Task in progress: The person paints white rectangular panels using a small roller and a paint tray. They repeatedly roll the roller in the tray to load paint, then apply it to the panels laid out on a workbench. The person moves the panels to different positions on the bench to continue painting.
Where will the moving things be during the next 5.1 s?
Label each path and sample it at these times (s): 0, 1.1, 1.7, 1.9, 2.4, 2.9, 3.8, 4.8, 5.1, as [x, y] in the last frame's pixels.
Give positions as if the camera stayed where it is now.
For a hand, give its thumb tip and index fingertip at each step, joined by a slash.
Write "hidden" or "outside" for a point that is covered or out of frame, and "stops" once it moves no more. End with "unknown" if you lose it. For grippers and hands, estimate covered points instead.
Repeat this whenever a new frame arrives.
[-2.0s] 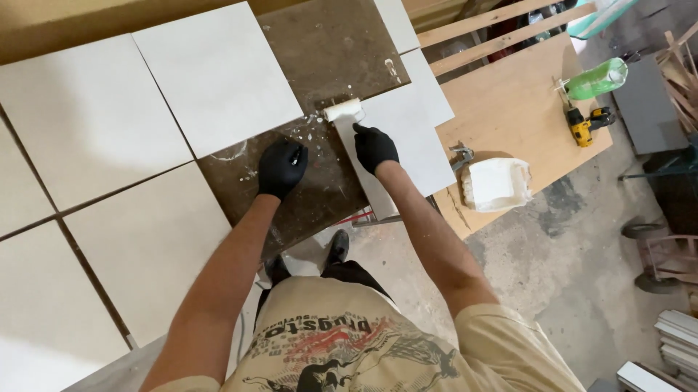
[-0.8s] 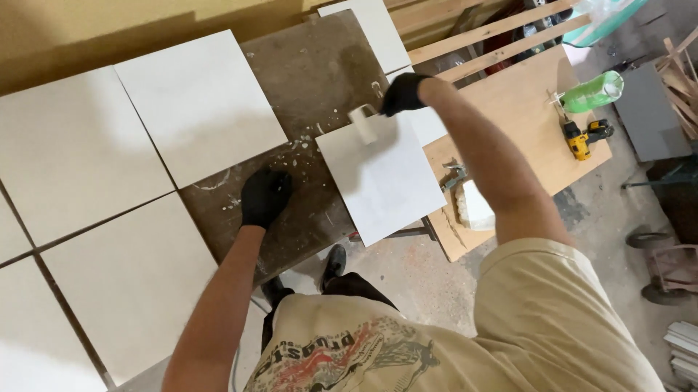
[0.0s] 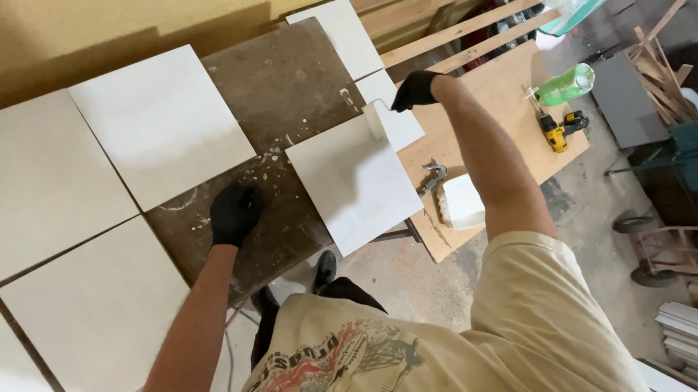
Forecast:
small white paint roller: [376, 119] [305, 157] [304, 149] [326, 139] [369, 122] [382, 130] [399, 171] [333, 140] [367, 213]
right hand: [396, 115]/[396, 110] [324, 146]/[325, 143] [323, 140]/[329, 136] [345, 133]/[348, 128] [388, 117]/[390, 113] [399, 151]/[398, 145] [415, 195]/[416, 188] [344, 163]/[345, 157] [380, 246]/[379, 233]

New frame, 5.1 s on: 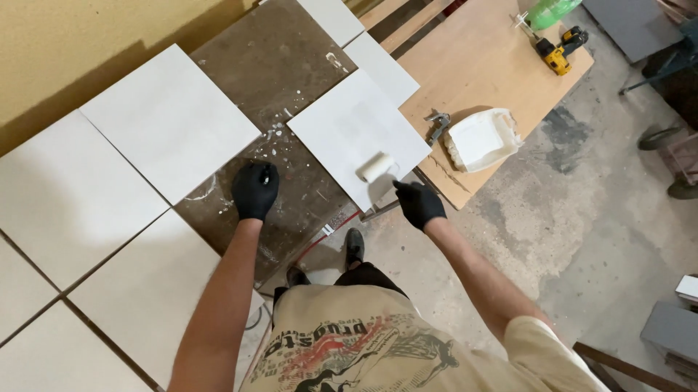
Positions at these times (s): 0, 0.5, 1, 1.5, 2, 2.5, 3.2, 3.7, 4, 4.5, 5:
small white paint roller: [377, 168] [356, 152] [361, 172] [352, 178] [363, 192] [375, 199] [374, 184] [376, 183] [377, 184] [360, 201] [364, 190]
right hand: [397, 195]/[393, 184] [377, 179]/[373, 170] [380, 203]/[374, 188] [370, 206]/[365, 193] [386, 220]/[377, 205] [399, 224]/[391, 212] [398, 170]/[397, 163] [399, 175]/[404, 164] [399, 175]/[405, 164] [383, 186]/[390, 179] [391, 181]/[389, 169]

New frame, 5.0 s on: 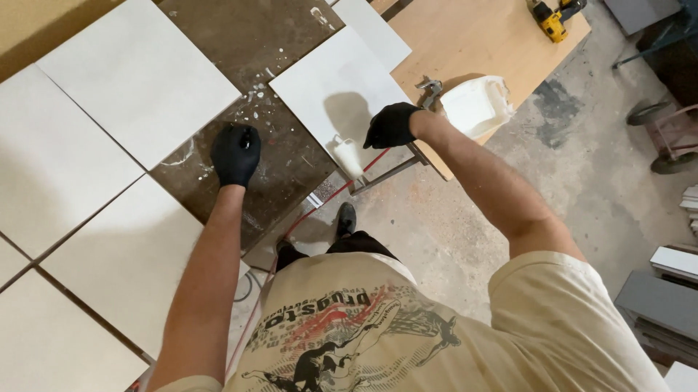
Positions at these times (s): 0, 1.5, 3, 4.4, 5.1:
small white paint roller: [349, 159] [372, 151] [378, 144] [390, 150] [360, 132]
right hand: [376, 149]/[375, 138] [393, 175]/[392, 166] [397, 170]/[397, 161] [410, 180]/[408, 168] [379, 159]/[373, 145]

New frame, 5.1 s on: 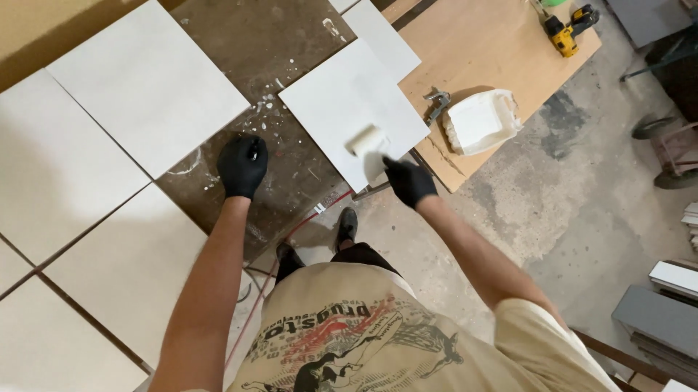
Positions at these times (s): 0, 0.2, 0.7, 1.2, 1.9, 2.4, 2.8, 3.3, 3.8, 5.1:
small white paint roller: [370, 143] [380, 171] [323, 111] [466, 197] [477, 120] [463, 115] [461, 114] [461, 114] [460, 116] [487, 121]
left hand: [261, 141]/[259, 146] [262, 141]/[260, 150] [261, 143]/[257, 154] [271, 158]/[273, 167] [467, 164]/[438, 158] [463, 156]/[444, 149] [457, 160]/[442, 149] [460, 158]/[444, 149] [459, 159]/[443, 148] [400, 183]/[398, 177]
right hand: [387, 171]/[382, 157] [400, 202]/[396, 188] [338, 137]/[339, 133] [464, 228]/[466, 218] [482, 140]/[480, 131] [471, 134]/[467, 125] [469, 134]/[466, 126] [470, 133]/[466, 125] [469, 135]/[464, 128] [509, 149]/[496, 137]

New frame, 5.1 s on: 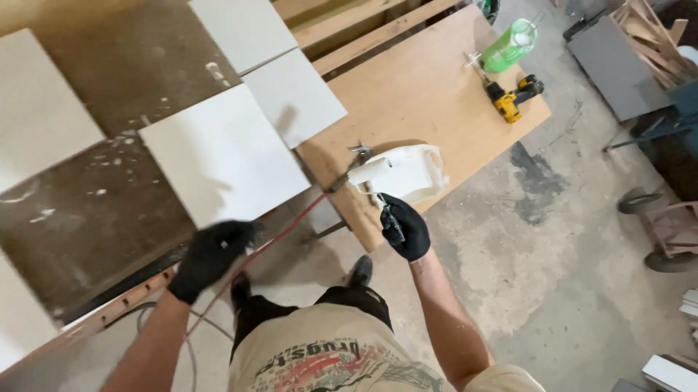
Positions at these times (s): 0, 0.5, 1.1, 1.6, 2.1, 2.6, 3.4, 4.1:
small white paint roller: [371, 176] [280, 178] [286, 194] [282, 152] [265, 116] [265, 100] [321, 175] [259, 207]
left hand: [248, 234]/[252, 226] [142, 145]/[139, 160] [145, 146]/[141, 161] stops
right hand: [392, 208]/[381, 194] [294, 213]/[295, 200] [296, 230]/[304, 216] [301, 184]/[299, 170] [282, 144]/[287, 139] [278, 129]/[281, 120] [367, 168]/[364, 164] [322, 177]/[318, 179]

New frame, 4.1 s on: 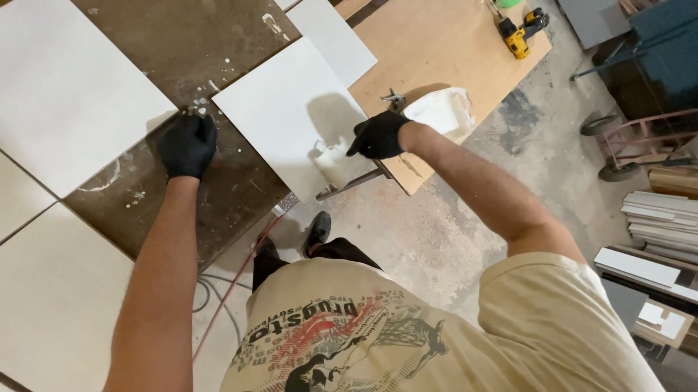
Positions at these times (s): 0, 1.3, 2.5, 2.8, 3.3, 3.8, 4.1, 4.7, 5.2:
small white paint roller: [330, 166] [297, 63] [304, 103] [315, 131] [269, 75] [258, 87] [312, 168] [305, 173] [251, 111]
right hand: [394, 129]/[384, 132] [316, 90]/[315, 79] [324, 129]/[322, 121] [332, 161]/[333, 152] [285, 103]/[286, 93] [276, 116]/[278, 108] [334, 203]/[327, 181] [325, 207]/[319, 188] [270, 145]/[272, 134]

